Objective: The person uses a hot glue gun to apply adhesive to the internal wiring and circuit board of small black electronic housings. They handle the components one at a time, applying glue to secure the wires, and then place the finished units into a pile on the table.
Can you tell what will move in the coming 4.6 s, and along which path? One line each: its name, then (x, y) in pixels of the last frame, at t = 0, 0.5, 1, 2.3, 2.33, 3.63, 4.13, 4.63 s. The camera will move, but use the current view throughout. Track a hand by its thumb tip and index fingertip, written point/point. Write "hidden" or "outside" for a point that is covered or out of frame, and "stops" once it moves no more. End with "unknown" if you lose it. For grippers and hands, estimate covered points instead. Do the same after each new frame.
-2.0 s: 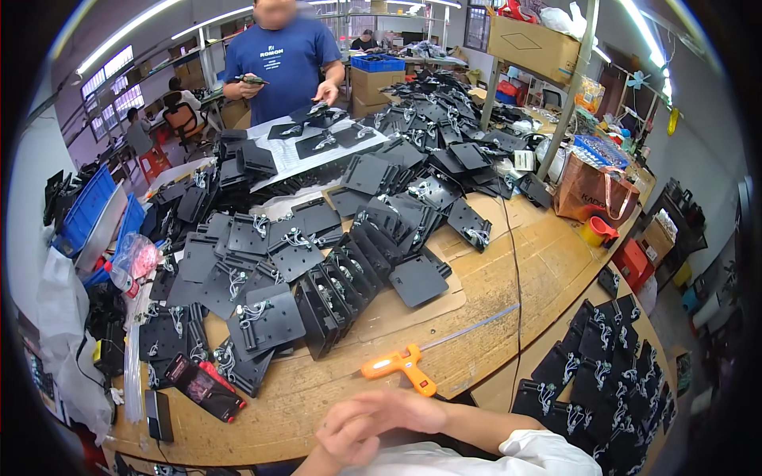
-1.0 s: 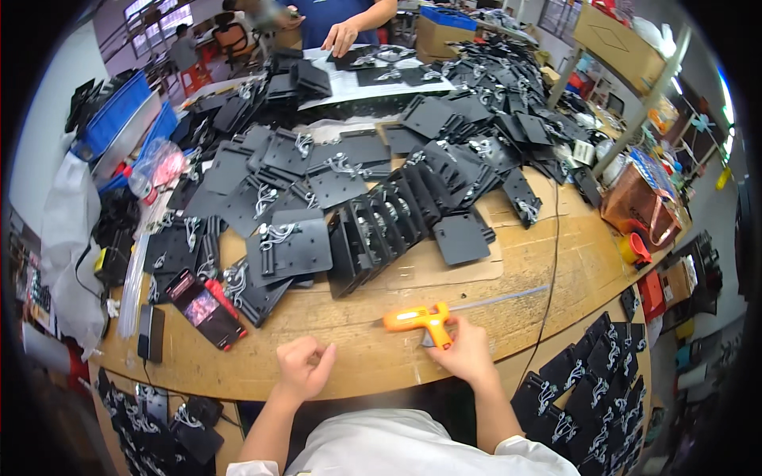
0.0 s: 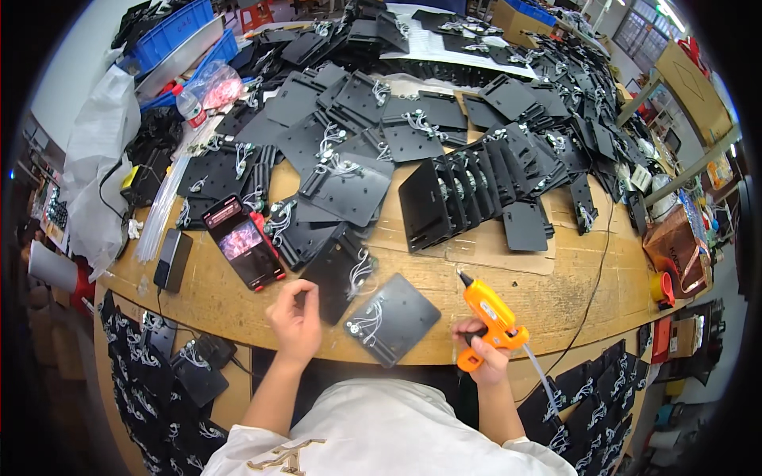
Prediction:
orange hot glue gun: (491, 315) (458, 318) (440, 318) (384, 352) (384, 352) (394, 333) (392, 331) (385, 334)
black wired housing: (337, 271) (345, 272) (291, 307) (310, 307) (310, 307) (307, 322) stops
black wired housing: (393, 319) (391, 327) (392, 295) (405, 296) stops
left hand: (313, 288)/(311, 287) (329, 295)/(318, 282) (276, 327)/(258, 318) (304, 327)/(290, 322) (304, 327)/(289, 322) (292, 340)/(280, 330) stops
right hand: (477, 344)/(472, 328) (449, 340)/(444, 331) (447, 336)/(431, 336) (383, 374)/(399, 373) (383, 374)/(399, 373) (403, 343)/(391, 343) (396, 343)/(393, 352) (390, 350)/(391, 345)

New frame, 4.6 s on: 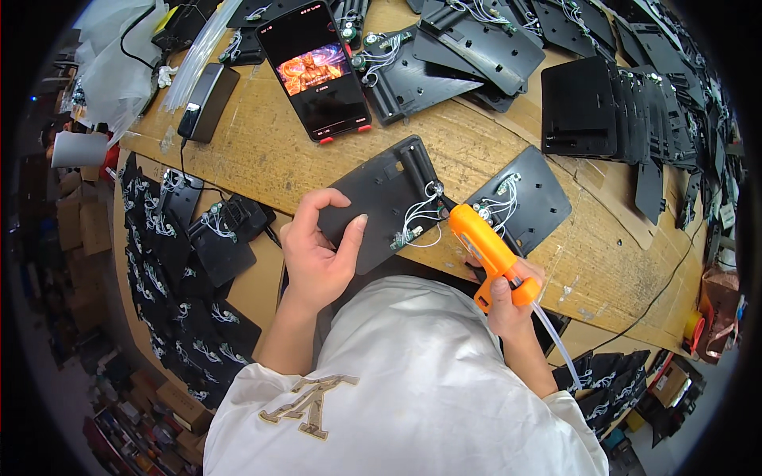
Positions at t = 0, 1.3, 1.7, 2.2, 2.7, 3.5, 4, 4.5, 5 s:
orange hot glue gun: (488, 248) (479, 251) (472, 265) (565, 278) (571, 273) (634, 242) (635, 251) (617, 268) (620, 275)
black wired housing: (381, 205) (378, 205) (394, 207) (380, 214) (391, 231) (120, 331) hidden hidden hidden
black wired housing: (524, 200) (524, 200) (524, 200) (524, 200) (524, 200) (524, 200) (524, 200) (527, 226) (507, 254)
left hand: (359, 216)/(346, 201) (358, 215)/(342, 200) (367, 229)/(356, 219) (344, 222)/(329, 202) (348, 244)/(330, 215) (132, 348)/(124, 357) (152, 351)/(143, 368) (526, 220)/(545, 207) (496, 239)/(515, 221)
right hand: (492, 274)/(485, 261) (467, 279)/(481, 278) (466, 290)/(487, 298) (592, 316)/(538, 285) (599, 309)/(546, 286) (648, 256)/(630, 228) (640, 263)/(634, 236) (629, 285)/(607, 259) (632, 294)/(611, 267)

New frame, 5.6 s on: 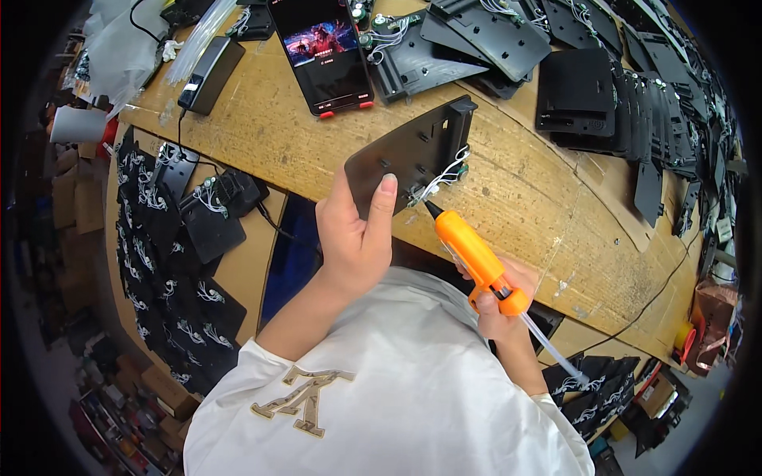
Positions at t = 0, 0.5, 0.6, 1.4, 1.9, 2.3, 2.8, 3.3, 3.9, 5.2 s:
orange hot glue gun: (476, 256) (470, 255) (470, 254) (503, 262) (500, 232) (501, 229) (498, 225) (492, 226) (486, 221) (498, 216)
black wired housing: (411, 157) (407, 159) (400, 157) (379, 168) stops
left hand: (390, 181)/(385, 156) (385, 185)/(379, 160) (381, 182)/(376, 158) (351, 171)/(349, 145) stops
right hand: (476, 297)/(475, 271) (461, 289)/(476, 287) (461, 290)/(476, 288) (511, 296)/(485, 268) (517, 251)/(492, 241) (513, 247)/(494, 249) (503, 245)/(494, 256) (496, 249)/(489, 250) (484, 246)/(495, 257) (502, 239)/(489, 239)

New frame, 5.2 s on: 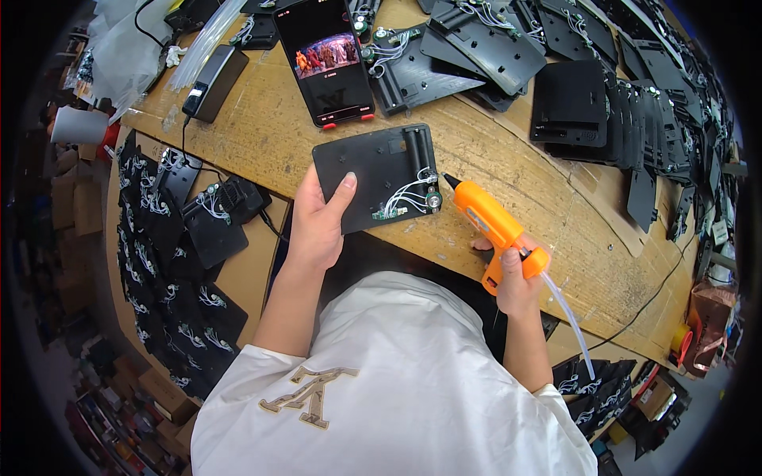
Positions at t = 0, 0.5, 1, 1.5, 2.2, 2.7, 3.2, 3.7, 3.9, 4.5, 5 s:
orange hot glue gun: (494, 224) (545, 193) (589, 187) (597, 179) (606, 224) (597, 261) (599, 257) (591, 280) (528, 276) (520, 266) (538, 268)
black wired housing: (377, 176) (341, 178) (126, 381) (135, 312) hidden hidden hidden hidden hidden hidden hidden
black wired housing: hidden hidden hidden hidden hidden hidden hidden (428, 174) (428, 178) (417, 182) (452, 190)
black wired housing: (491, 46) (491, 46) (491, 46) (491, 46) (491, 46) (507, 32) (505, 69) (487, 75) stops
left hand: (354, 176)/(354, 153) (299, 189)/(291, 175) (131, 399)/(132, 407) (134, 331)/(132, 325) (252, 321)/(246, 313) (518, 90)/(522, 67) (472, 112)/(505, 95) (421, 198)/(392, 216) (418, 211)/(391, 230) (413, 220)/(364, 158) (431, 213)/(439, 175)
right hand: (498, 246)/(486, 246) (528, 208)/(537, 219) (604, 186)/(592, 177) (615, 170)/(607, 163) (631, 233)/(604, 216) (618, 273)/(592, 262) (619, 268)/(594, 257) (607, 290)/(578, 280) (544, 306)/(515, 284) (541, 303)/(504, 279) (568, 296)/(519, 281)

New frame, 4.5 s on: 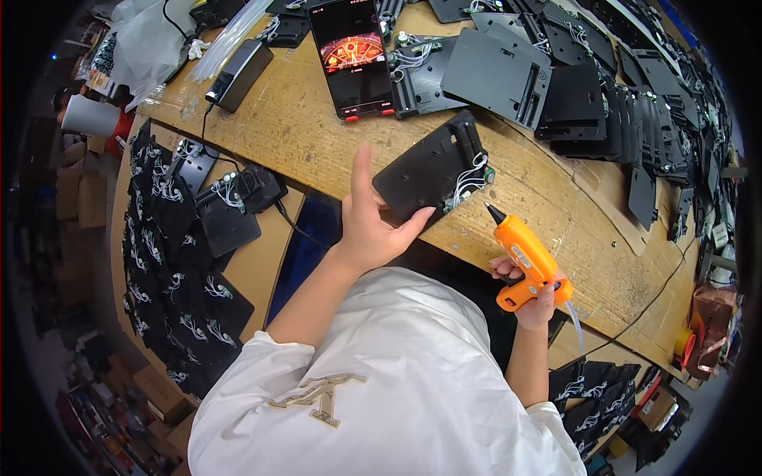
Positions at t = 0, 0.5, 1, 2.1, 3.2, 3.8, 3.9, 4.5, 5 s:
orange hot glue gun: (530, 256) (546, 259) (527, 256) (497, 249) (529, 247) (517, 241) stops
black wired housing: (433, 173) (466, 179) (443, 170) (430, 172) (418, 180) (419, 180) (419, 179) (414, 179) (407, 177)
left hand: (428, 210)/(384, 147) (446, 202)/(455, 163) (430, 185)/(432, 163) (418, 182)/(414, 156) (413, 179)/(422, 146) (417, 176)/(424, 143) (418, 176)/(425, 142) (412, 175)/(421, 141) (407, 174)/(412, 139)
right hand: (550, 290)/(513, 270) (576, 285)/(528, 273) (558, 294)/(516, 263) (512, 279)/(495, 265) (561, 279)/(520, 260) (545, 263)/(512, 250) (546, 262)/(513, 250) (539, 256)/(513, 248) (535, 269)/(514, 260)

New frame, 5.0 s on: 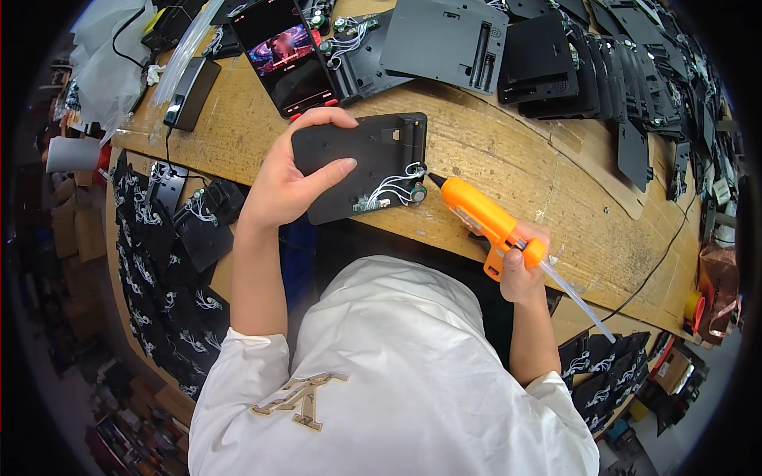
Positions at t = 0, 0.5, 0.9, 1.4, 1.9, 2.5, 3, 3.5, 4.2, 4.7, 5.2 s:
orange hot glue gun: (485, 217) (478, 216) (485, 210) (477, 209) (475, 211) (465, 205) (573, 172) (562, 146) (560, 211) (572, 176) (569, 179)
black wired housing: (361, 167) (357, 165) (355, 164) (354, 163) (355, 165) (373, 173) (109, 341) (164, 377) stops
black wired housing: (445, 43) (445, 43) (445, 43) (445, 43) (445, 43) (445, 43) (445, 43) (445, 43) (445, 40) (452, 34) (463, 36)
right hand: (508, 251)/(491, 240) (487, 250)/(495, 247) (496, 245)/(495, 242) (481, 238)/(491, 242) (474, 238)/(490, 241) (445, 248)/(482, 243) (607, 178)/(574, 143) (592, 146)/(566, 115) (588, 230)/(552, 203) (599, 193)/(569, 163) (580, 180)/(547, 153)

